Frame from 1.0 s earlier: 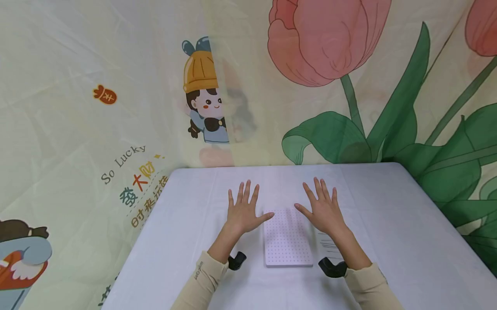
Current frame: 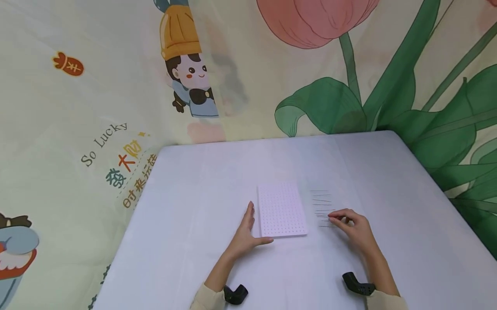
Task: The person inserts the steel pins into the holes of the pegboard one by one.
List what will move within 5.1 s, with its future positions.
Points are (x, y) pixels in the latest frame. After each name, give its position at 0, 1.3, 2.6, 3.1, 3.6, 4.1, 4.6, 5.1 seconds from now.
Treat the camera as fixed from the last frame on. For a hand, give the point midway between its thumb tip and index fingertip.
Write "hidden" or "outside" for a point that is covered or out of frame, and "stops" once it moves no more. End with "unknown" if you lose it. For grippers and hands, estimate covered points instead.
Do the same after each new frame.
thin steel pin: (327, 226) (327, 230) (272, 207) (264, 208) stops
right hand: (327, 216) (326, 230) (273, 202) (263, 204) (262, 205) (263, 206) (261, 205) (266, 205)

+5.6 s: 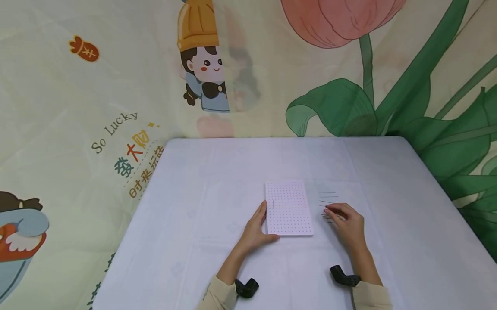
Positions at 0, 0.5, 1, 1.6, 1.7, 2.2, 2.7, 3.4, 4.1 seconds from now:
thin steel pin: (336, 223) (336, 223) (335, 223) (335, 222) (335, 222) (333, 217) (309, 209) (273, 202) (272, 204)
right hand: (323, 210) (335, 220) (333, 223) (334, 222) (334, 220) (331, 214) (310, 203) (275, 197) (272, 201)

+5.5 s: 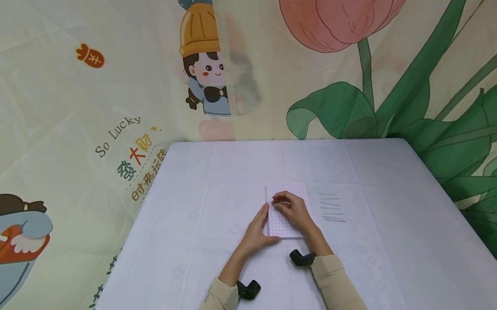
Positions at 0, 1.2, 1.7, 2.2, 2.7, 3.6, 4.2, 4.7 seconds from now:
thin steel pin: (335, 221) (335, 221) (335, 220) (335, 220) (331, 217) (292, 203) (273, 199) (271, 199)
right hand: (273, 202) (336, 218) (334, 220) (333, 221) (331, 217) (293, 198) (273, 197) (271, 200)

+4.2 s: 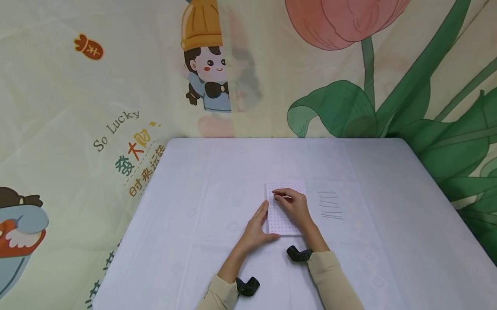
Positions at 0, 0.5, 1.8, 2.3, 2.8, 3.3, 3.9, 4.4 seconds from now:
right hand: (274, 195) (271, 198) (270, 198) (277, 193) (318, 204) (334, 217) (331, 218) (328, 216)

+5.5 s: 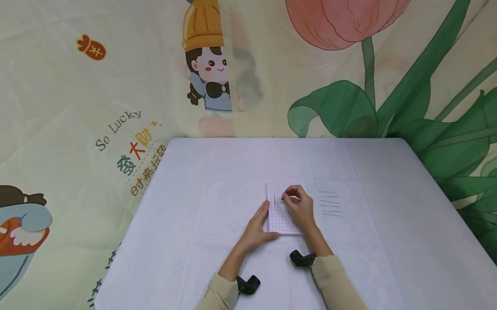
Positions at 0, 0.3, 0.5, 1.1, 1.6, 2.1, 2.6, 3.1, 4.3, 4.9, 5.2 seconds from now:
thin steel pin: (332, 215) (332, 215) (332, 215) (332, 215) (332, 215) (332, 215) (332, 215) (332, 215) (329, 214) (314, 206) (291, 200)
right hand: (284, 194) (275, 192) (274, 192) (272, 194) (272, 195) (277, 197) (320, 203) (332, 213) (328, 213) (315, 200) (294, 193)

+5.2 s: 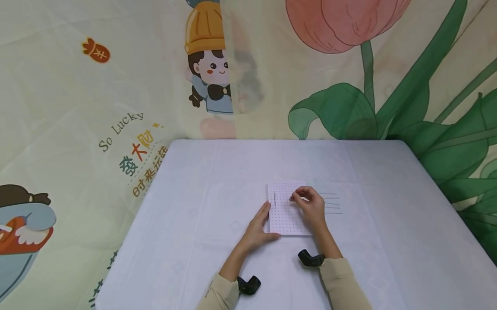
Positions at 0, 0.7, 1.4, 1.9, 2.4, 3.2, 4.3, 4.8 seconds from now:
thin steel pin: (291, 200) (275, 192) stops
right hand: (294, 194) (274, 189) (272, 191) (272, 193) (272, 194) (292, 194) (330, 213) (330, 214)

